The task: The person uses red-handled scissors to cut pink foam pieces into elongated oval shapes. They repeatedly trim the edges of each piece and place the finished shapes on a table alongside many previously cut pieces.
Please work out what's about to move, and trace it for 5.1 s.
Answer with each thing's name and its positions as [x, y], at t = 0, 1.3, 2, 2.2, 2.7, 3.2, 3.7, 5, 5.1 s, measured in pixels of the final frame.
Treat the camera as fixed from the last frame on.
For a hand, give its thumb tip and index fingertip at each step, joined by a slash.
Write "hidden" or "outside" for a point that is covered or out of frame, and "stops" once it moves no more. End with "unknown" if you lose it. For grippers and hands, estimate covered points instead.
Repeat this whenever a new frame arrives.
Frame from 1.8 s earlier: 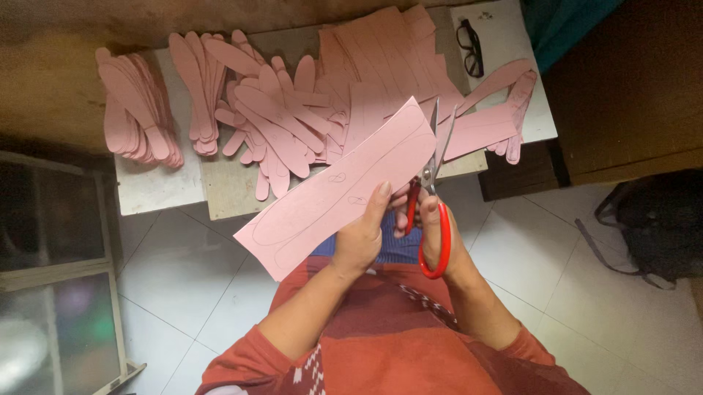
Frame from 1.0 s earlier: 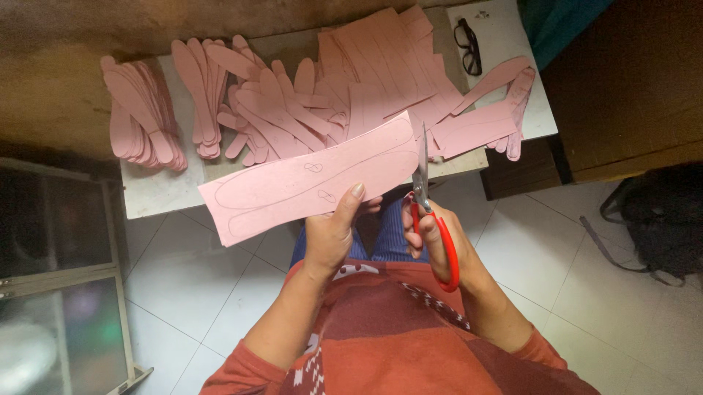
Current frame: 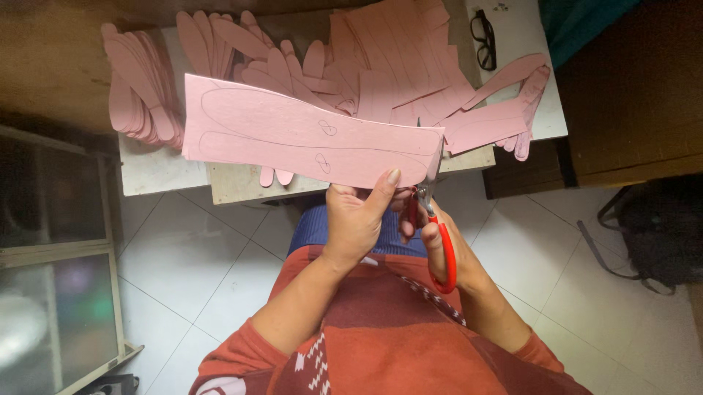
red-handled scissors: [428, 208] [432, 227] [424, 221] [426, 221] [429, 220] [422, 227] [421, 221] stops
pink foam insole piece: [313, 137] [323, 103] [370, 95] [368, 96] [362, 97] [371, 105] [386, 110] [374, 120] [387, 126]
left hand: [391, 175]/[395, 166] [376, 181]/[384, 168] [385, 165]/[374, 137] [384, 165]/[372, 136] [378, 165]/[365, 133] [366, 155]/[354, 121] [383, 171]/[376, 137] [359, 158]/[343, 119] [369, 165]/[357, 128]
right hand: [437, 232]/[396, 202] [424, 238]/[436, 249] [418, 226]/[409, 239] [421, 226]/[417, 244] [417, 227]/[435, 244] [422, 234]/[401, 242] [417, 228]/[410, 241] [424, 247]/[411, 247] [419, 239]/[419, 245]

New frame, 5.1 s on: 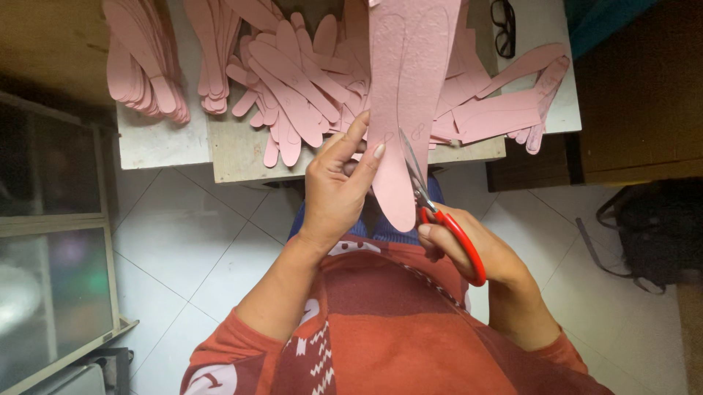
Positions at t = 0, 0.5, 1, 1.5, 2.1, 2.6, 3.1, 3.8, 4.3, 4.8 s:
red-handled scissors: [432, 211] [429, 212] [431, 211] [433, 220] [435, 223] [435, 219] [419, 166] [418, 164] stops
pink foam insole piece: [402, 110] [405, 123] [398, 125] [400, 156] [404, 167] [402, 165] [413, 195] stops
left hand: [380, 151]/[371, 110] [386, 163]/[376, 122] [387, 163]/[375, 123] [389, 151]/[381, 120] [396, 159]/[391, 128] [395, 152]/[386, 121] [398, 159]/[392, 135] stops
right hand: [425, 229]/[424, 235] [416, 219]/[400, 202] [420, 213]/[414, 215] [411, 233]/[414, 222] [411, 227]/[413, 222] [411, 233]/[411, 218] [406, 249]/[407, 203] [410, 242]/[408, 211] [417, 227]/[404, 207] [412, 229]/[408, 209]

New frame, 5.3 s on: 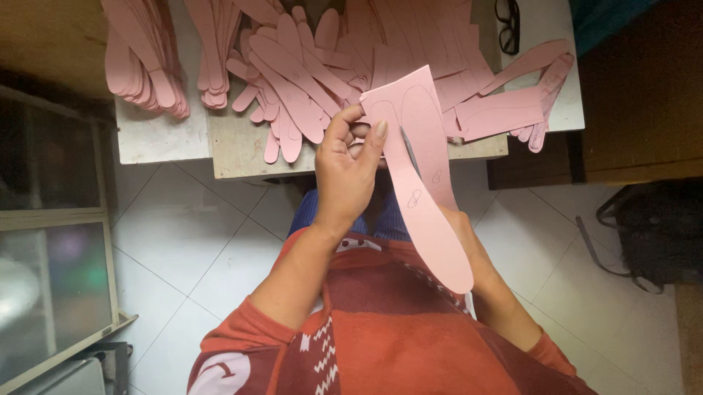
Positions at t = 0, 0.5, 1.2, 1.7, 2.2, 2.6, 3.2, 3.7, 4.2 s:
red-handled scissors: [410, 154] [420, 154] [420, 160] [435, 206] [431, 180] [428, 169] [410, 72] [413, 145] [415, 180]
pink foam insole piece: [414, 195] [425, 210] [423, 214] [417, 207] [414, 212] [414, 207] [392, 104] [374, 180] [376, 223]
left hand: [381, 127]/[371, 108] [396, 139]/[394, 123] [400, 141]/[394, 129] [398, 129]/[395, 113] [404, 135]/[403, 126] [401, 128]/[401, 117] [386, 15]/[386, 5] [385, 104]/[387, 99] [390, 148]/[397, 142]
right hand: [417, 231]/[415, 217] [394, 115]/[375, 105] [397, 117]/[379, 103] [403, 220]/[399, 197] [423, 185]/[402, 175] [422, 173]/[408, 174] [400, 62]/[394, 102] [403, 149]/[388, 151] [413, 198]/[386, 178]

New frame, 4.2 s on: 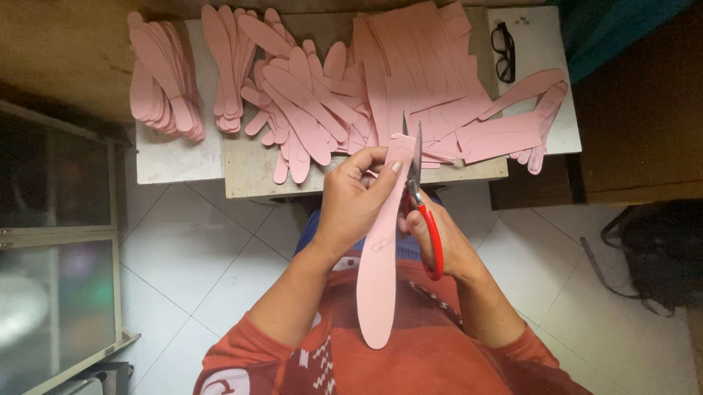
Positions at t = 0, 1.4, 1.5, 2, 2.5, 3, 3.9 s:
red-handled scissors: [418, 201] [428, 236] [427, 236] [426, 207] [435, 210] [434, 215] [426, 217]
pink foam insole piece: [381, 241] [328, 263] [322, 262] [331, 178] [338, 190] [330, 184] [316, 128]
left hand: [394, 170]/[401, 164] [383, 201]/[388, 200] [381, 204]/[386, 201] [412, 156]/[403, 137] [416, 173]/[411, 155] [411, 178]/[406, 158] [403, 163]/[394, 150]
right hand: [417, 218]/[391, 198] [425, 253]/[435, 261] [426, 253]/[438, 264] [429, 212]/[400, 227] [445, 226]/[401, 206] [448, 231]/[409, 231] [430, 230]/[401, 229]

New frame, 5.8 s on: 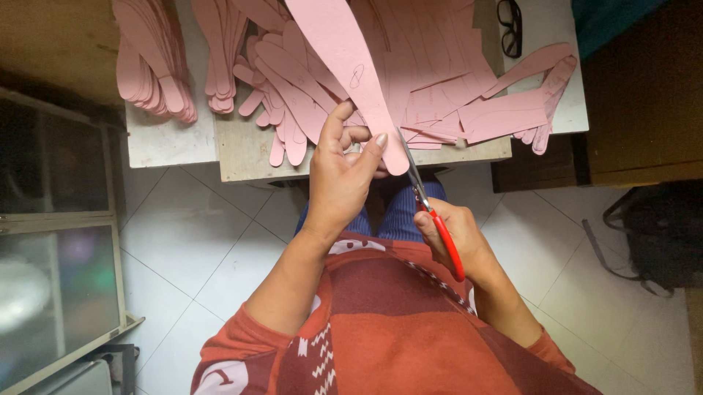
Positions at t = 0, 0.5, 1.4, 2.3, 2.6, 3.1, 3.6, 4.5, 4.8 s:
red-handled scissors: [428, 208] [430, 206] [432, 185] [430, 120] [439, 170] [426, 206] [419, 219] stops
pink foam insole piece: [354, 72] [386, 92] [349, 67] [352, 45] stops
pink foam strip with traced outline: [398, 82] [398, 82] [398, 82] [381, 107] [375, 105] [404, 203] [405, 196] [404, 191] [400, 188]
left hand: [380, 140]/[358, 102] [402, 158]/[388, 120] [367, 124]/[353, 93] [378, 162]/[371, 139] [368, 132]/[342, 100] [381, 159]/[373, 121] [382, 158]/[370, 123] [381, 154]/[367, 123] [382, 151]/[369, 118]
right hand: [417, 211]/[430, 234] [419, 213]/[407, 211] [420, 182]/[416, 205] [387, 130]/[414, 125] [400, 177]/[428, 163] [413, 217]/[408, 197] [398, 239]/[394, 196] [399, 235]/[401, 219] [403, 224]/[405, 227]

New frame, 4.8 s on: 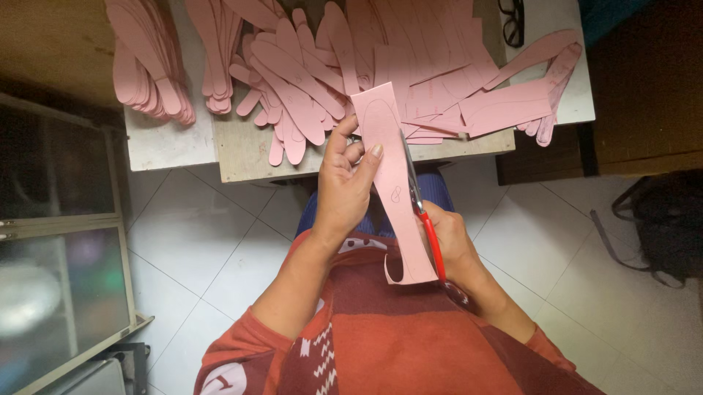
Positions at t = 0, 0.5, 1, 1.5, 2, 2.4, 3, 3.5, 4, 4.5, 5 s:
red-handled scissors: [422, 212] [435, 204] [433, 203] [429, 204] [436, 194] [439, 195] [446, 188] [446, 205] [444, 184] [434, 188] [437, 197]
pink foam strip with traced outline: [394, 189] [411, 204] [407, 206] [396, 207] [400, 220] [387, 216] [389, 221] [364, 223] [356, 158] [342, 174] [330, 163]
left hand: [381, 148]/[367, 115] [400, 160]/[390, 124] [397, 160]/[387, 125] [391, 147]/[385, 121] [406, 160]/[408, 134] [404, 158]/[406, 135] [422, 166]/[432, 147] [405, 178]/[415, 157] [422, 172]/[418, 181] [403, 160]/[418, 172] [397, 160]/[405, 158]
right hand: [404, 222]/[406, 224] [421, 207]/[406, 185] [423, 208]/[413, 215] [421, 212]/[406, 204] [430, 200]/[410, 202] [436, 200]/[425, 220] [448, 202]/[412, 183] [448, 212]/[433, 224] [466, 186]/[408, 210] [445, 197]/[398, 190] [446, 204]/[415, 220]

